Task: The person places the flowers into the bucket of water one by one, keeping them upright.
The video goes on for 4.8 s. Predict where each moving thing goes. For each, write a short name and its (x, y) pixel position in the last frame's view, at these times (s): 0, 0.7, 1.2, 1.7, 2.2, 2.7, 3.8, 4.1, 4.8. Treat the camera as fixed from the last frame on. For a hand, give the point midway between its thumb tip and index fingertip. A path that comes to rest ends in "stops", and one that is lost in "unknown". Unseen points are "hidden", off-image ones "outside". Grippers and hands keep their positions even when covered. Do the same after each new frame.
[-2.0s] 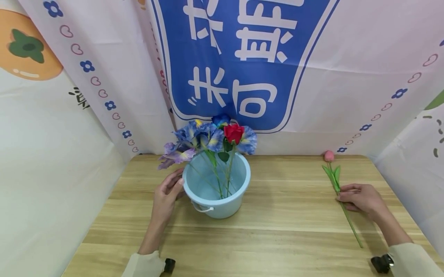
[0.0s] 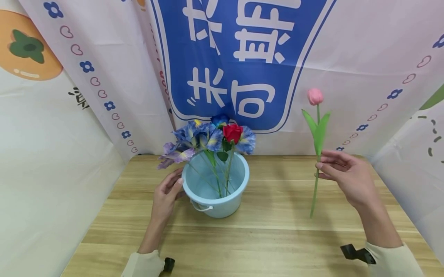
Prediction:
pink tulip with green stem: (318, 154) (273, 133) (249, 125) (226, 134) (217, 144) (213, 152) (211, 163) stops
right hand: (311, 160) (266, 141) (243, 131) (221, 140) (212, 149) (209, 158) (245, 160) (263, 161) unknown

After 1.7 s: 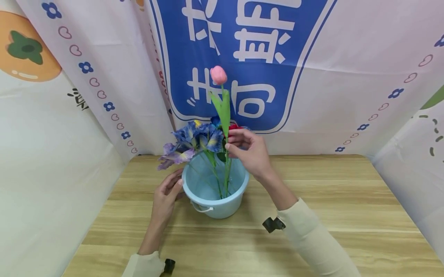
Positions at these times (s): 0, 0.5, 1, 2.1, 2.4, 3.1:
pink tulip with green stem: (226, 135) (217, 145) (213, 153) (211, 164) stops
right hand: (221, 140) (212, 150) (209, 159) (245, 160) (264, 161) unknown

